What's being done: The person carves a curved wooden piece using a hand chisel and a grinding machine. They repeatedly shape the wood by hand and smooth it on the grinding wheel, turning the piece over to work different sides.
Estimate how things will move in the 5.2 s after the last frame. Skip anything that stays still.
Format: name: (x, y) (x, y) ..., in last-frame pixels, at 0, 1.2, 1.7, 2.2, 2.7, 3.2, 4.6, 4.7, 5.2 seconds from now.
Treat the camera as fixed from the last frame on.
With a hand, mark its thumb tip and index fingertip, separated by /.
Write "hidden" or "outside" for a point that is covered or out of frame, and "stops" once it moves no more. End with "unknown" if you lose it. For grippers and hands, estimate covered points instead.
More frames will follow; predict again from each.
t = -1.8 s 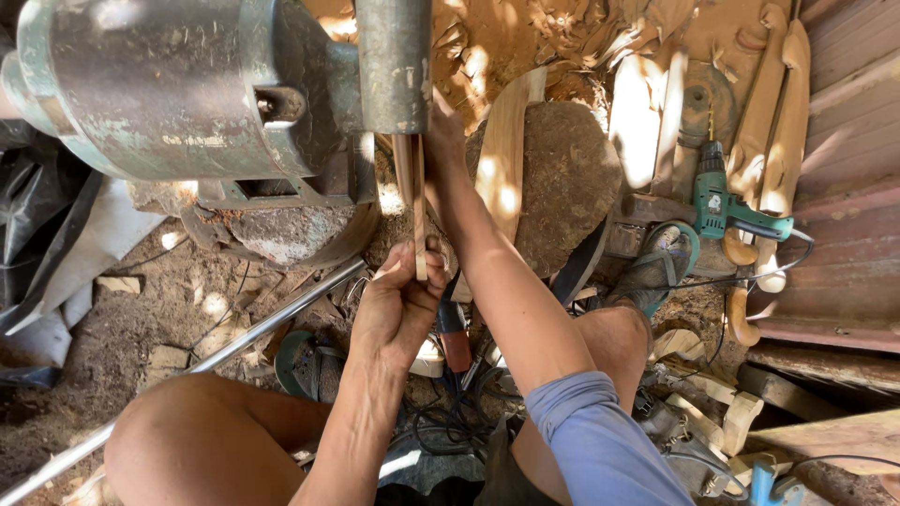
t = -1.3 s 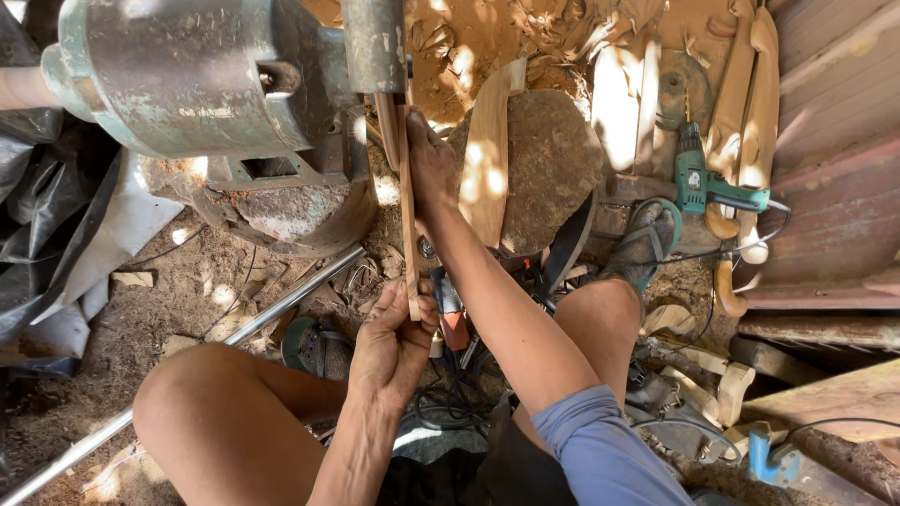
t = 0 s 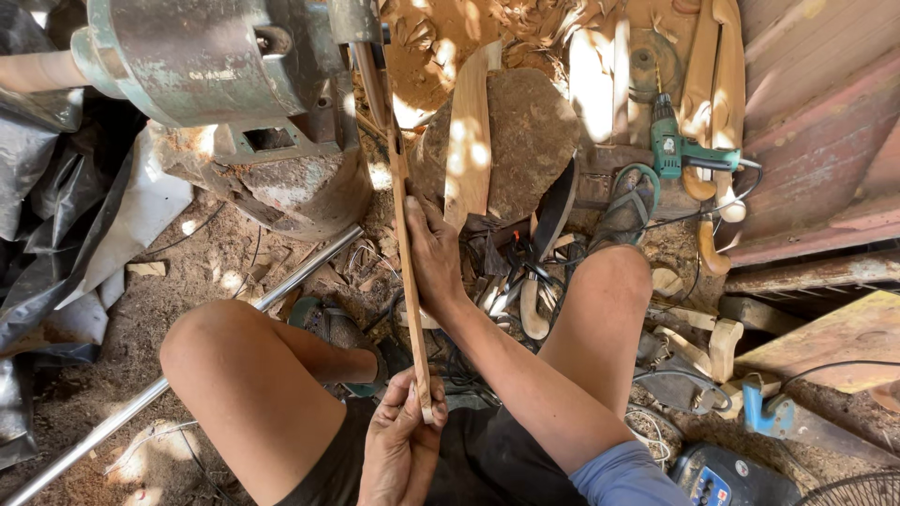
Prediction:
grooved wooden sheath half: (408, 274) (486, 219) (498, 234) (519, 227) (488, 229) (461, 231) (394, 178) (394, 184) (418, 252)
left hand: (416, 386)/(427, 368) (425, 390)/(421, 374) (389, 209)/(388, 206) (511, 264)/(507, 233) (478, 251)/(474, 226) (453, 246)/(450, 223) (419, 258)/(407, 218) (422, 274)/(405, 234) (450, 348)/(421, 297)
right hand: (411, 207)/(411, 191) (492, 230)/(472, 215) (500, 227)/(494, 213) (517, 137)/(487, 145) (473, 135)/(453, 134) (451, 136)/(432, 136) (399, 122)/(396, 99) (401, 134)/(402, 122) (431, 200)/(412, 200)

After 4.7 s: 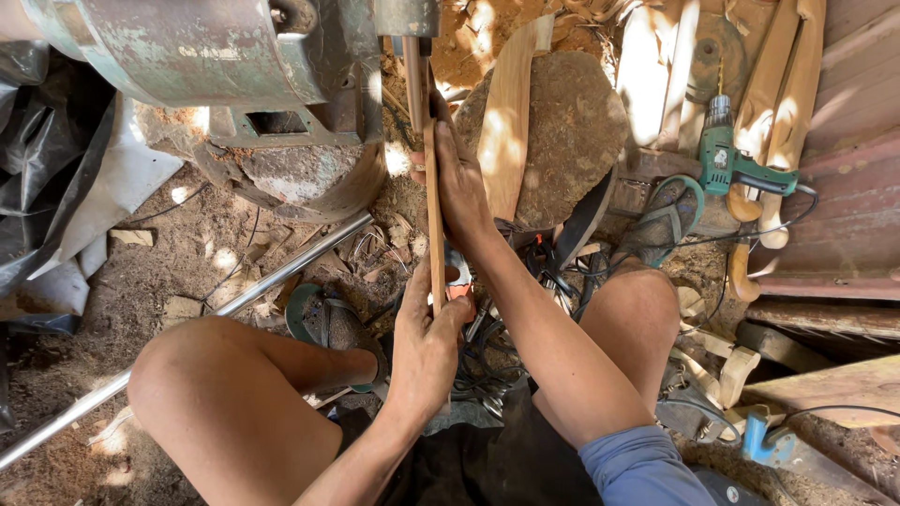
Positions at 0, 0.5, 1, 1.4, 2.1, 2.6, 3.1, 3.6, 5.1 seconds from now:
grooved wooden sheath half: (433, 190) (455, 272) (543, 250) (564, 252) (548, 248) (657, 267) (459, 262) (441, 252) (486, 200)
knotted wooden sheath half: (505, 124) (505, 124) (505, 124) (505, 124) (505, 124) (505, 124) (505, 124) (524, 181) (573, 367)
left hand: (461, 306)/(442, 250) (484, 389)/(455, 327) (426, 314)/(407, 285) (325, 102)/(296, 140) unknown
right hand: (446, 130)/(444, 109) (475, 214)/(447, 204) (554, 252)/(558, 210) (570, 261)/(576, 224) (565, 257)/(568, 222) (582, 288)/(601, 262) (540, 241)/(542, 216) (523, 229)/(528, 216) (538, 377)/(554, 346)

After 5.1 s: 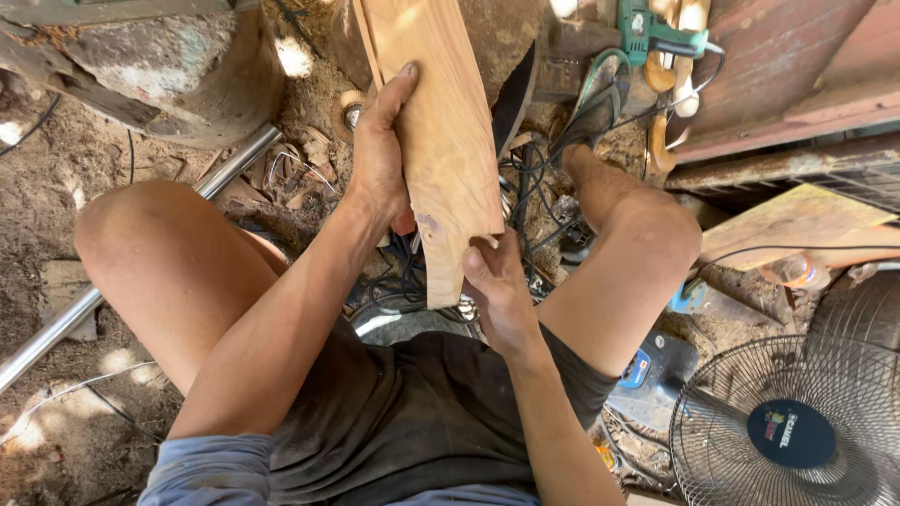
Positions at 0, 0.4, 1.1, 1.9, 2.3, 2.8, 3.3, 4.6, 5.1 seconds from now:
grooved wooden sheath half: (374, 56) (428, 135) (373, 145) (372, 148) (380, 148) (379, 72) hidden hidden hidden
knotted wooden sheath half: (443, 126) (441, 139) (381, 97) (367, 115) (367, 120) (384, 95) (522, 91) (364, 31) (397, 91)
black spring clamp with orange tips: hidden (466, 149) (466, 149) (466, 149) (466, 149) hidden hidden (524, 134) (522, 108)
left hand: (409, 73)/(425, 80) (450, 94)/(411, 98) (363, 64)/(415, 67) (350, 65)/(413, 69) (358, 60)/(418, 59) (426, 85)/(419, 71) (471, 184)/(456, 108) (401, 152)/(384, 119) (408, 182)/(402, 149)
right hand: (456, 245)/(472, 218) (434, 242)/(473, 183) (425, 242)/(439, 181) (421, 246)/(435, 188) (427, 248)/(441, 188) (425, 265)/(459, 206) (537, 123)/(523, 82) (507, 162)/(500, 150) (503, 142)/(513, 116)

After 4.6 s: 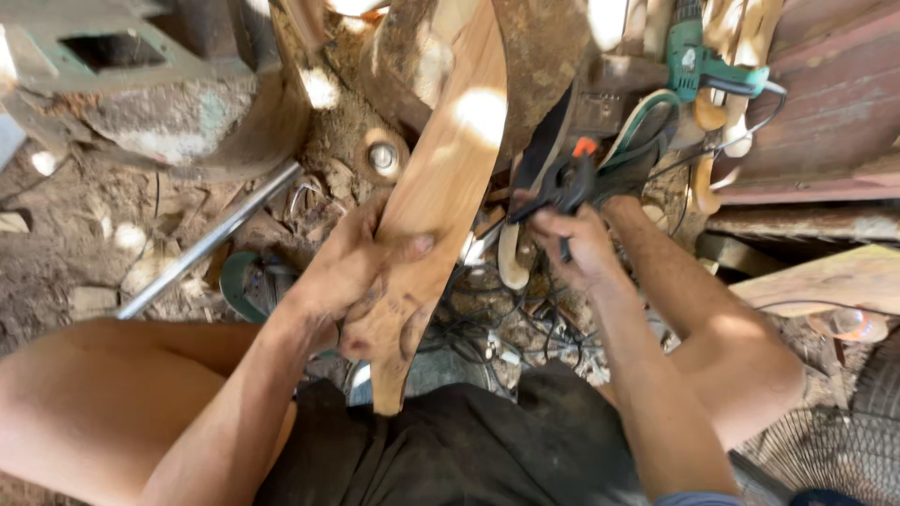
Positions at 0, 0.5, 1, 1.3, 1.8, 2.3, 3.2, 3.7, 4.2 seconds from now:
grooved wooden sheath half: hidden hidden hidden (223, 120) (129, 168) (74, 196) hidden hidden hidden
knotted wooden sheath half: (436, 190) (455, 208) (455, 205) (334, 141) outside outside outside outside outside
black spring clamp with orange tips: (565, 186) (572, 171) (553, 155) (412, 174) (84, 219) outside hidden hidden hidden
curved knife with wooden handle: (534, 166) (534, 166) (534, 166) (534, 166) (534, 166) (503, 206) (275, 341) (252, 363) (255, 364)
left hand: (440, 230)/(421, 178) (443, 258)/(437, 212) (446, 269)/(434, 221) (360, 264)/(307, 172) outside outside outside outside outside
right hand: (545, 217)/(539, 202) (548, 207)/(561, 178) (568, 222)/(605, 121) (439, 349)/(412, 254) (493, 188)/(496, 183) (490, 259)/(511, 254) (542, 344)/(546, 329) (529, 358)/(530, 345) (532, 362)/(534, 349)

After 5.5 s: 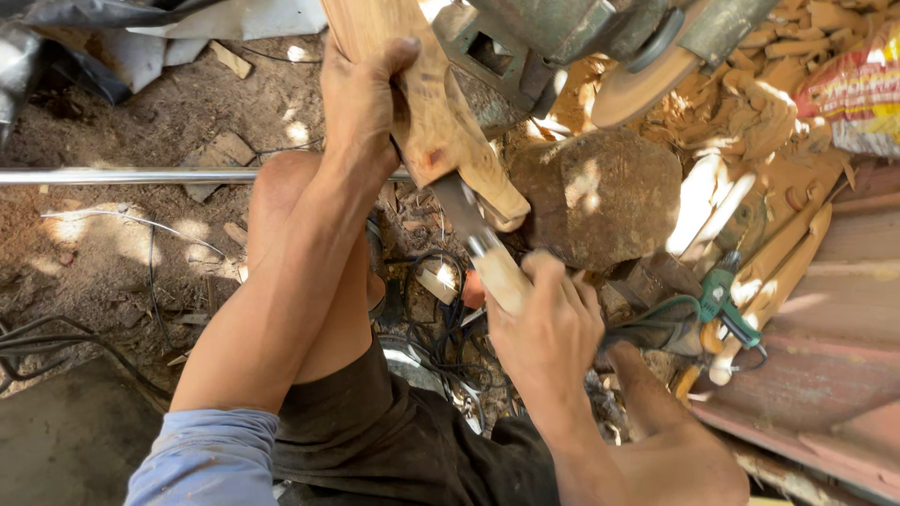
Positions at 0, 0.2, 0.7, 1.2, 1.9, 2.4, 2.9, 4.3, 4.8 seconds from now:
grooved wooden sheath half: hidden hidden hidden hidden hidden hidden (399, 84) (311, 59) (304, 56)
knotted wooden sheath half: (408, 70) (394, 66) (399, 82) (369, 60) (374, 75) (361, 83) (387, 85) (305, 66) (296, 62)
black spring clamp with orange tips: hidden hidden hidden hidden hidden hidden hidden (281, 8) (273, 30)
curved knife with wooden handle: (464, 218) (449, 206) (451, 220) (425, 223) (427, 224) (427, 242) (458, 218) (362, 192) (346, 180)
left hand: (403, 43)/(369, 14) (397, 42)/(365, 11) (401, 59)/(368, 32) (356, 27)/(339, 22) (382, 76)/(356, 54) (367, 72)/(345, 55) (306, 53)/(373, 82) (278, 54)/(346, 77) (279, 67)/(337, 89)
right hand: (487, 282)/(526, 264) (460, 263)/(497, 233) (474, 290)/(499, 263) (471, 314)/(493, 288) (444, 299)/(477, 263) (465, 340)/(498, 302) (506, 319)/(494, 289) (441, 344)/(440, 260) (445, 343)/(431, 251)

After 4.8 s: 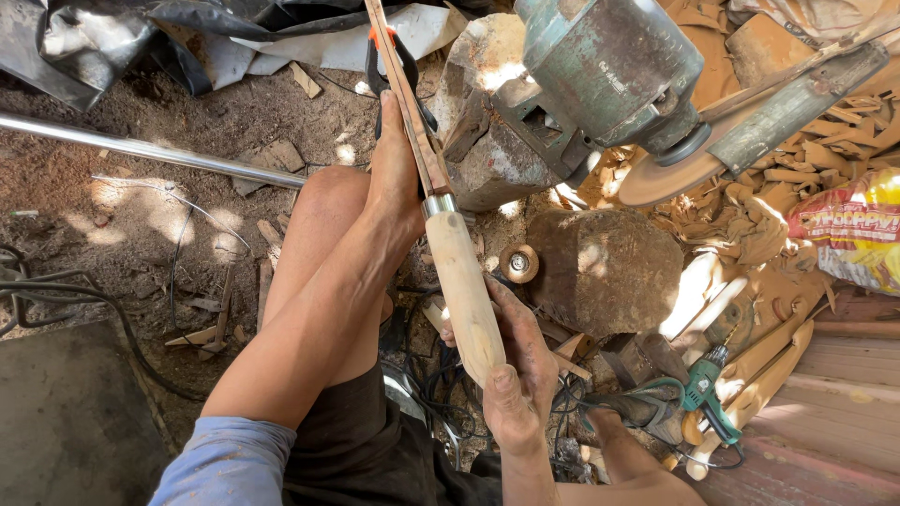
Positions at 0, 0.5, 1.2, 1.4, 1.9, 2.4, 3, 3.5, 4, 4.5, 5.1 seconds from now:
grooved wooden sheath half: (412, 98) (426, 95) (450, 88) (450, 88) (420, 77) (396, 82) hidden hidden hidden hidden hidden
knotted wooden sheath half: (404, 101) (433, 101) (425, 92) (431, 91) (410, 80) (384, 85) (439, 85) (430, 79) (440, 95) (456, 84) (447, 35)
black spring clamp with orange tips: (394, 73) (471, 20) outside outside outside outside hidden hidden hidden hidden hidden
curved knife with wooden handle: (440, 208) (441, 224) (433, 222) (427, 206) (428, 227) (400, 218) (459, 210) (456, 231) (458, 232) (467, 236) (470, 267)
left hand: (389, 102)/(430, 130) (415, 92)/(446, 98) (409, 72)/(450, 78) (409, 64)/(452, 78) (387, 56)/(420, 85) (379, 61)/(409, 95) (435, 78)/(416, 68) (441, 85)/(425, 72) (445, 97)/(431, 87) (468, 105)/(446, 90) (471, 77)/(447, 52)
right hand: (502, 368)/(492, 285) (478, 366)/(492, 306) (516, 351)/(520, 330) (499, 356)/(505, 338) (490, 357)/(500, 338) (491, 361)/(501, 346) (572, 321)/(584, 289) (488, 322)/(509, 290) (487, 315)/(503, 287) (468, 307)/(500, 291) (520, 356)/(542, 337)

